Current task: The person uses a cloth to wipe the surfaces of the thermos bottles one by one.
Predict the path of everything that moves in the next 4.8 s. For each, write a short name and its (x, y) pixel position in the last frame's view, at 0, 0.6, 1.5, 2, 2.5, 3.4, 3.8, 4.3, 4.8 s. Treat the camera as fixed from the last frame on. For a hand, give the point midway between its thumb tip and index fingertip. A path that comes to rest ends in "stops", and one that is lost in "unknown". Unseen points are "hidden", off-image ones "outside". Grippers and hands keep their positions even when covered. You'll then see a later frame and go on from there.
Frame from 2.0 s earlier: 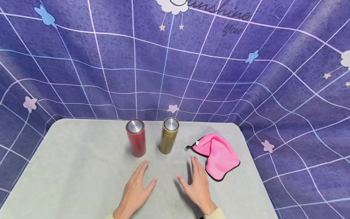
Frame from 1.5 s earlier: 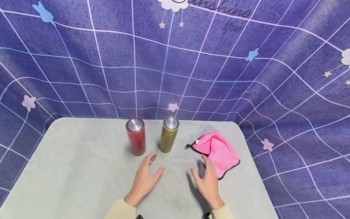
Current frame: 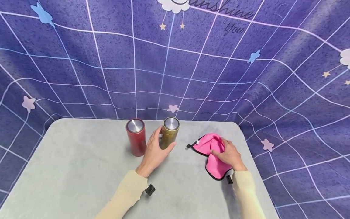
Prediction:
gold thermos bottle: (169, 136) (169, 136) (170, 136) (171, 139) (173, 143) (173, 144) (173, 143) (177, 145) (177, 146)
pink cloth with black trim: (215, 154) (213, 155) (213, 155) (213, 155) (212, 155) (209, 154) (203, 152) (194, 153) (194, 154)
left hand: (165, 134) (165, 134) (166, 134) (168, 137) (169, 139) (171, 136) stops
right hand: (212, 143) (208, 148) (214, 145) (213, 145) (211, 145) (208, 142) (202, 137) (190, 136) (185, 136)

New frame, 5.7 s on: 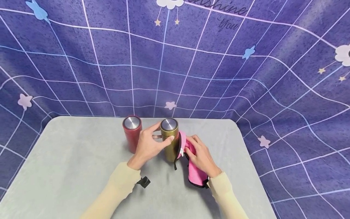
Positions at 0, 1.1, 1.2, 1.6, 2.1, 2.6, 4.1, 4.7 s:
pink cloth with black trim: (191, 159) (191, 159) (191, 159) (190, 155) (189, 154) (190, 153) (185, 154) (183, 156)
right hand: (180, 143) (181, 142) (181, 141) (181, 138) (182, 136) (184, 141) (179, 148) (177, 152)

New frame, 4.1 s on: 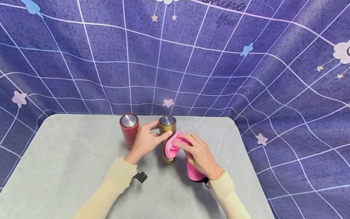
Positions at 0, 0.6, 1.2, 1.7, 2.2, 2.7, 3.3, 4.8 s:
pink cloth with black trim: (182, 152) (180, 154) (178, 160) (178, 164) (178, 162) (179, 157) (180, 152) (193, 146)
left hand: (164, 127) (163, 124) (164, 120) (165, 120) (166, 122) (166, 125) (166, 127) (170, 136)
right hand: (177, 146) (174, 150) (172, 156) (171, 160) (173, 156) (174, 150) (176, 143) (182, 128)

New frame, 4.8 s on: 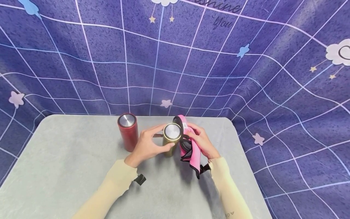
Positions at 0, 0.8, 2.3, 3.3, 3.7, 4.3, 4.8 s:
pink cloth with black trim: (191, 146) (190, 150) (190, 155) (191, 153) (190, 158) (180, 160) (176, 157)
left hand: (168, 136) (168, 140) (169, 142) (168, 141) (166, 136) (164, 132) (163, 129)
right hand: (180, 128) (175, 132) (174, 137) (177, 134) (182, 141) (173, 155) (166, 155)

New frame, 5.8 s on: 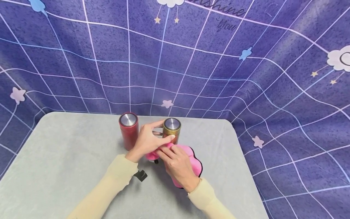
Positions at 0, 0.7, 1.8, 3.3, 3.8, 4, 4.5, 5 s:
pink cloth with black trim: (177, 158) (170, 168) (169, 170) (171, 169) (174, 171) (177, 170) (186, 166) (188, 160)
left hand: (167, 129) (168, 128) (167, 128) (166, 129) (164, 129) (164, 129) (162, 132) (165, 136)
right hand: (158, 152) (155, 156) (159, 152) (163, 150) (167, 152) (171, 153) (182, 147) (185, 139)

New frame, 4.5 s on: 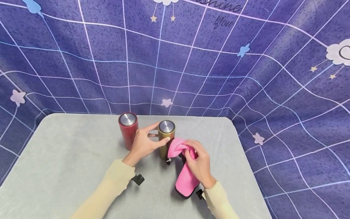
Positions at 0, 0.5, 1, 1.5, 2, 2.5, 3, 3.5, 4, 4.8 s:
pink cloth with black trim: (185, 164) (188, 158) (189, 155) (190, 153) (193, 148) (193, 146) (188, 147) (186, 142) (190, 141) (194, 144)
left hand: (162, 131) (164, 135) (165, 140) (164, 144) (165, 142) stops
right hand: (181, 146) (185, 137) (185, 132) (184, 131) (183, 127) (183, 126) (178, 132) (175, 130) (177, 124) (181, 127)

